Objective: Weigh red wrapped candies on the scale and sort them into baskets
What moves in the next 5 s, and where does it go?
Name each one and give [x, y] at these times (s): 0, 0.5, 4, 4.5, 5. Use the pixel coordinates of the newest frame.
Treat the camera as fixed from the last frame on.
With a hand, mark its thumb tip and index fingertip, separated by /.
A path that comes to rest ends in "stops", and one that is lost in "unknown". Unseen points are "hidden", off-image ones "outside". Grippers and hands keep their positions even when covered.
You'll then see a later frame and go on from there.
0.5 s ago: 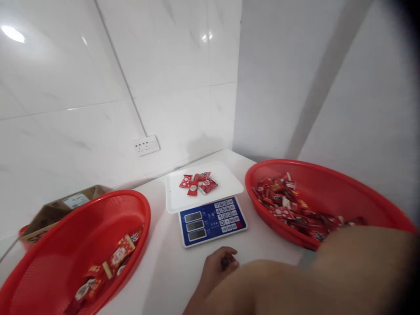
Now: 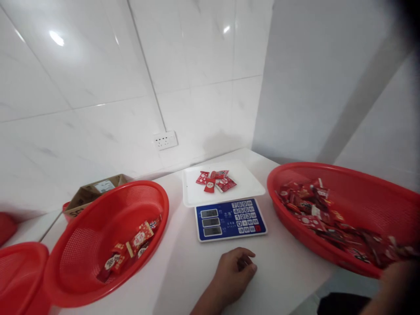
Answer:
dark red candy with white lettering: hidden hidden hidden [327, 197] [286, 177]

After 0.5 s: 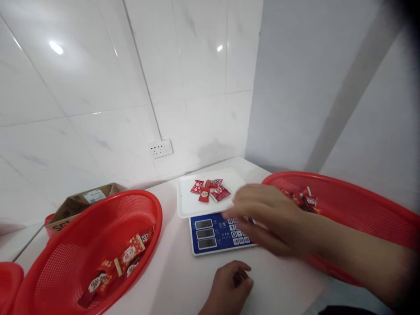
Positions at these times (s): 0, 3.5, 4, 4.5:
dark red candy with white lettering: hidden hidden [318, 207] [278, 188]
right hand: [235, 228]/[221, 224] [326, 221]/[313, 208] [322, 203]/[323, 207] [283, 179]/[287, 187]

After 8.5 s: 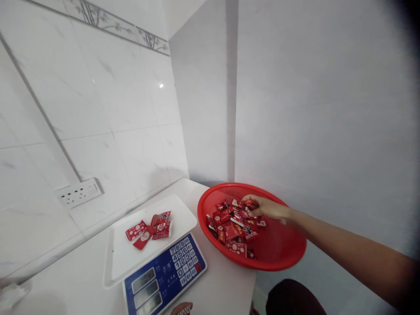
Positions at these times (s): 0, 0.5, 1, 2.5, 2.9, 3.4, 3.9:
small red and gold candy: [251, 204] [245, 200] [236, 205] [143, 231] stops
right hand: [251, 216]/[243, 203] [243, 211]/[236, 192] [227, 210]/[223, 199] [245, 285]/[236, 264] outside [191, 310]/outside unknown

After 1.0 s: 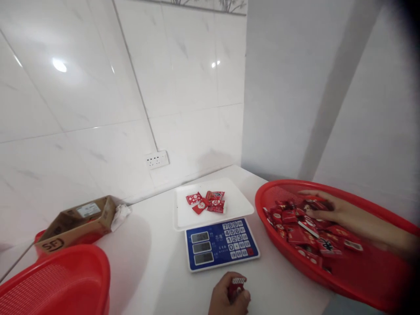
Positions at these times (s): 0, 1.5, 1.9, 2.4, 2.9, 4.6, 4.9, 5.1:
dark red candy with white lettering: [237, 286] [242, 295] [241, 291] [242, 292] [239, 290] [243, 300] stops
small red and gold candy: [317, 205] [203, 199] stops
red plastic basket: [59, 284] [59, 284] [59, 284] [59, 284] [59, 284] outside outside outside
left hand: [251, 289]/[245, 281] [250, 306]/[250, 288] [248, 306]/[242, 282] [253, 304]/[246, 283] [250, 301]/[239, 272] [119, 308]/[111, 289] [129, 305]/[125, 276] [160, 272]/[154, 245]
right hand: [303, 207]/[296, 193] [317, 292]/[306, 267] [241, 297]/[239, 286] [246, 278]/[251, 289] unknown

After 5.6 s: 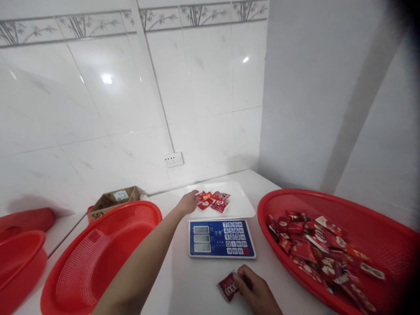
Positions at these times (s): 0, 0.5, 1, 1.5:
red candy with white dots: [200, 196] [202, 196] [154, 207] [147, 248]
left hand: [201, 198]/[199, 193] [204, 196]/[202, 189] [152, 211]/[158, 202] [180, 209]/[180, 201]

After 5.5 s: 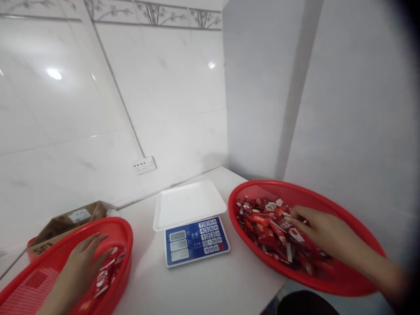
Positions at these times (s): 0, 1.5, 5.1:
red candy packet with white label: hidden [256, 207] [188, 197]
left hand: [110, 247]/[108, 237] [200, 262]/[198, 262] unknown
right hand: [289, 217]/[295, 223] [254, 206]/[252, 203] [292, 215]/[292, 216]

